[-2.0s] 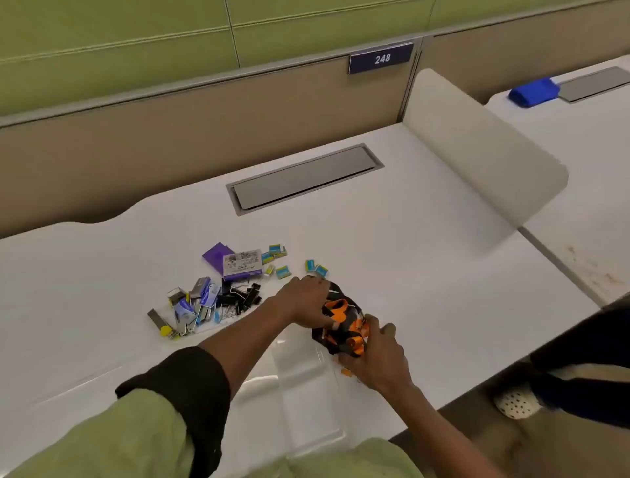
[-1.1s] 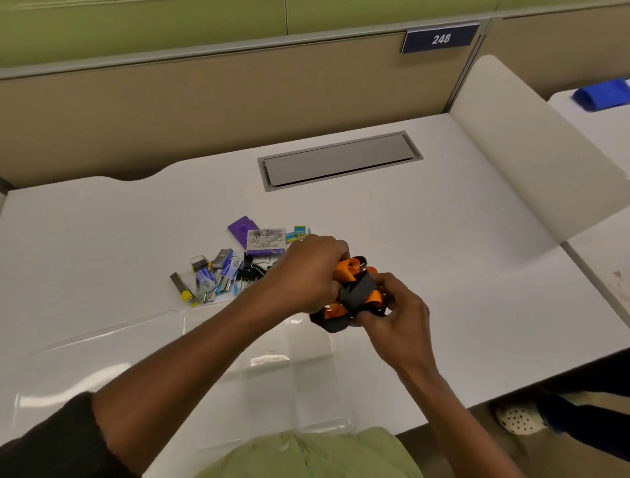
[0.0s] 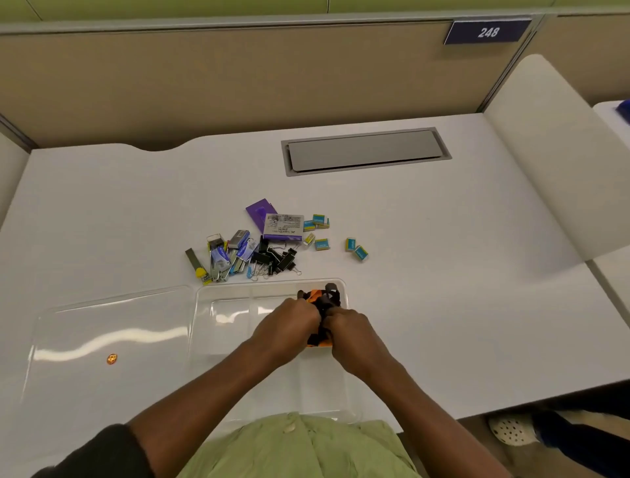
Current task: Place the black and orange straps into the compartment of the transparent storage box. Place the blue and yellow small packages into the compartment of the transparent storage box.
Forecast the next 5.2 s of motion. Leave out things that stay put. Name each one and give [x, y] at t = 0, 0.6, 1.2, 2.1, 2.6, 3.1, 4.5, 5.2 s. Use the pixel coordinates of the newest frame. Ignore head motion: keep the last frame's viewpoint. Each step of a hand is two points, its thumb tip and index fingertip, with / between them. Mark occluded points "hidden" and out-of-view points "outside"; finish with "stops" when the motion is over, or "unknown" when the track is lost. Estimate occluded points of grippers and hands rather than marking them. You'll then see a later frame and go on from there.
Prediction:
pair of blue and yellow small packages: [355, 248] [355, 248] [355, 248] [327, 247] [355, 251] [351, 321] [338, 378] [336, 388]
bunch of blue and yellow small packages: [316, 229] [316, 229] [316, 229] [320, 230] [322, 230] [318, 221] [323, 378] [317, 378]
left hand: [311, 328]/[316, 322] [317, 316]/[321, 306] [312, 295]/[317, 287] [310, 240]/[330, 218] [319, 231]/[331, 218] [327, 233]/[327, 209] [324, 368]/[328, 345] [313, 369]/[293, 378]
right hand: [337, 332]/[321, 326] [331, 329]/[323, 318] [351, 281]/[349, 283] [322, 253]/[329, 241] [347, 256]/[356, 243] [341, 325]/[347, 312] [325, 379]/[333, 361] [325, 274]/[325, 271]

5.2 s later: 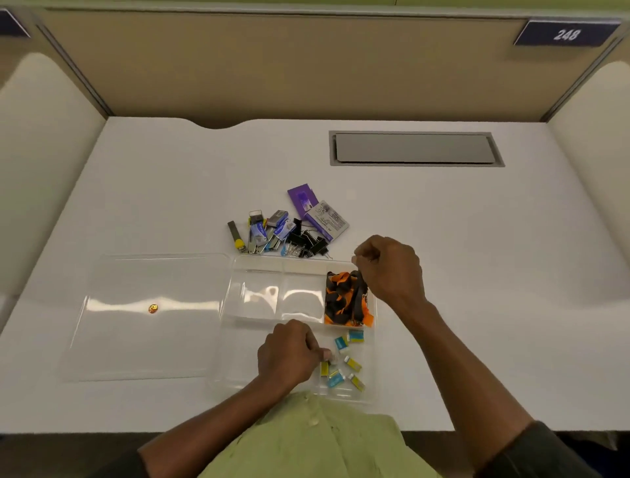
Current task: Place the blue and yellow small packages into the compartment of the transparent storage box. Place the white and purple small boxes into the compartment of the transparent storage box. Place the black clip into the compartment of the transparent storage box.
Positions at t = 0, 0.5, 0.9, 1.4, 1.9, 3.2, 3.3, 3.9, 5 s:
white and purple small box: [327, 221] [319, 214] [342, 208] [300, 291] [292, 294] [293, 294] [293, 294] hidden hidden
flat purple and grey-white box: [302, 199] [302, 199] [302, 199] [302, 199] [302, 199] [290, 229] [288, 273] [289, 290] [279, 292]
left hand: [333, 350]/[313, 355] [335, 348]/[305, 342] [332, 343]/[308, 340] [290, 357]/[259, 315] [286, 351]/[263, 312] [284, 352]/[264, 316] [284, 351]/[266, 318] [285, 353]/[265, 321] [284, 348]/[264, 316]
right hand: [358, 260]/[358, 258] [319, 227]/[333, 205] [340, 213]/[352, 202] [298, 293]/[312, 268] [309, 268]/[313, 270] [301, 232]/[297, 222] [303, 280]/[293, 268] [293, 309]/[299, 277] [299, 252]/[311, 229]

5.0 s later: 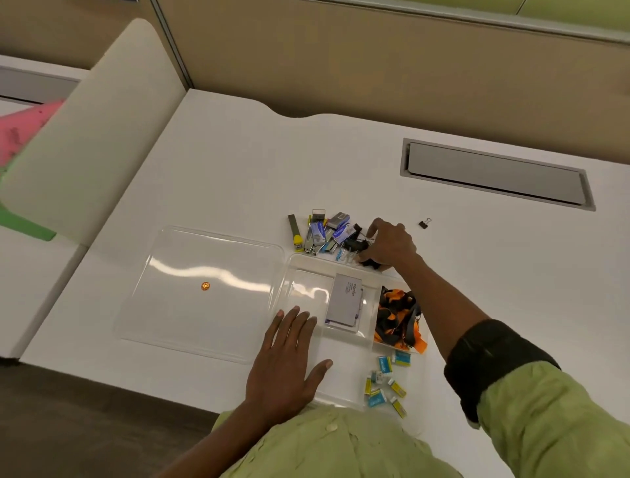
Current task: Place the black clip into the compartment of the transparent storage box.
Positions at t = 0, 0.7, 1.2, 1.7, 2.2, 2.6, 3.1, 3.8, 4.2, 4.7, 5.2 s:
black binder clips: [367, 258] [340, 248] [315, 309] stops
small black binder clips: hidden hidden hidden [371, 255] [357, 240] [299, 297] stops
black binder clip: hidden hidden hidden hidden hidden hidden [358, 238] [369, 245] [299, 309] stops
large black binder clips: hidden hidden hidden hidden hidden hidden hidden [360, 259] [358, 256] [356, 252] [370, 230]
left hand: [329, 357]/[313, 319] [318, 354]/[268, 305] stops
right hand: [356, 260]/[371, 239] [338, 259]/[339, 251] [353, 254]/[374, 238] [367, 261]/[375, 250] [366, 247]/[363, 240] [323, 254]/[325, 252] [340, 261]/[359, 232] [367, 253]/[365, 249] [309, 260]/[314, 255] [351, 268]/[355, 254] [362, 239]/[371, 228]

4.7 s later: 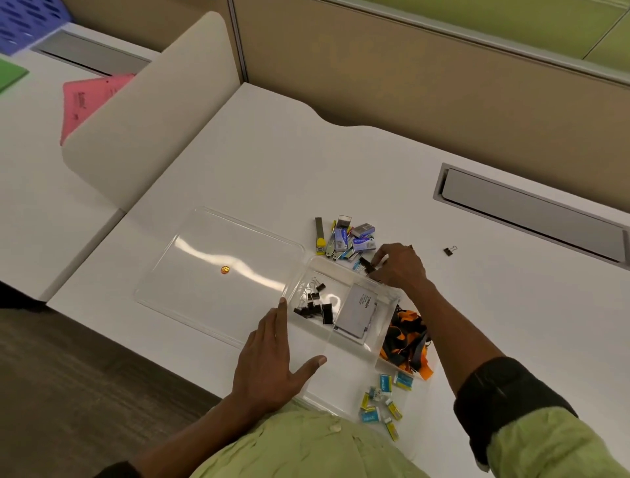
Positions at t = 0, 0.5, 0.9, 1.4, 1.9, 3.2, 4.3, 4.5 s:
large black binder clips: [375, 265] [394, 246] [325, 283] stops
small black binder clip: [410, 249] [410, 249] [410, 249] [410, 249] [410, 249] [410, 249] [417, 262] [419, 261]
right hand: [368, 280]/[375, 267] [385, 254]/[396, 245] [342, 278]/[339, 265] [358, 266]/[373, 259] [384, 267]/[381, 262] [419, 253]/[430, 240] [417, 272]/[415, 269] [416, 274]/[418, 269]

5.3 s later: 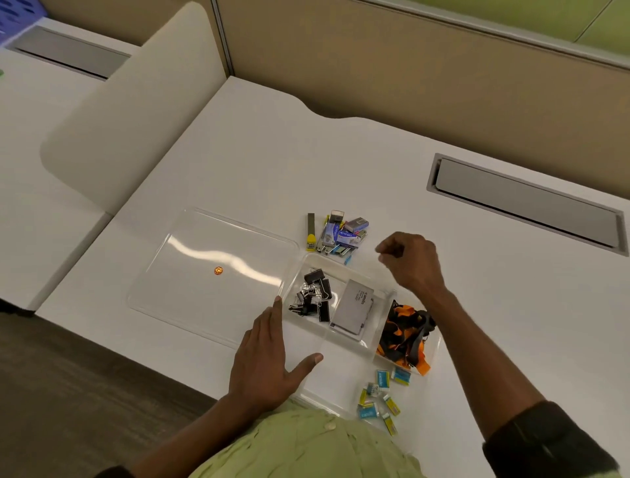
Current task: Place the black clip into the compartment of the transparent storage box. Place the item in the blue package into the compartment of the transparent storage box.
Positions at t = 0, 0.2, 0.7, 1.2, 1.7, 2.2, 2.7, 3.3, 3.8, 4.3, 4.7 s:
blue and white packaged erasers: [352, 231] [352, 231] [352, 231] [352, 231] [352, 231] [352, 231] [354, 229] [377, 223] [394, 340] [330, 374] [336, 371]
left hand: [318, 352]/[273, 297] [319, 352]/[275, 297] [319, 352]/[274, 297] [319, 352]/[274, 297] [319, 352]/[274, 297] [319, 351]/[274, 296] [317, 317]/[283, 279] [332, 236]/[345, 202] [334, 245]/[337, 223] [335, 229]/[343, 212] [327, 246]/[332, 222]
right hand: [379, 259]/[377, 253] [387, 277]/[405, 275] [390, 282]/[396, 270] [398, 278]/[402, 269] [390, 281]/[402, 276] [340, 269]/[339, 263] [347, 247]/[353, 217] [367, 232]/[377, 216] [377, 351]/[388, 327] [321, 389]/[327, 361] [352, 367]/[350, 338]

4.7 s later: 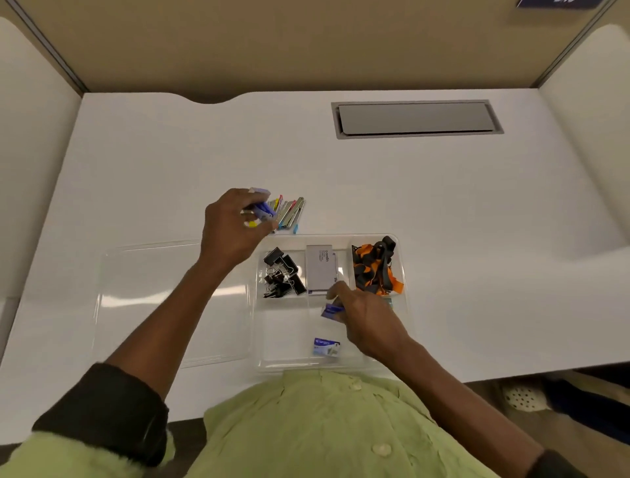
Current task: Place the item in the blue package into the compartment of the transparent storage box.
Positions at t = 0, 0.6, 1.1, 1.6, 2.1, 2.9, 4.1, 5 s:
blue and white packaged erasers: [331, 327] [320, 347] stops
blue and white packaged erasers: [261, 205] [268, 265] [318, 301] [286, 309] [284, 311] [309, 317] [321, 331] [319, 332]
left hand: [273, 224]/[268, 199] [282, 281]/[271, 249] [320, 307]/[318, 295] [289, 294]/[271, 301] [293, 301]/[277, 296] [315, 314]/[298, 300] [255, 310]/[247, 324] [257, 313]/[250, 325]
right hand: [342, 318]/[330, 295] [332, 322]/[324, 307] [321, 305]/[324, 289] [323, 335]/[313, 315] [334, 344]/[333, 312] [319, 324]/[317, 305] [324, 352]/[322, 342] [324, 345]/[320, 345]

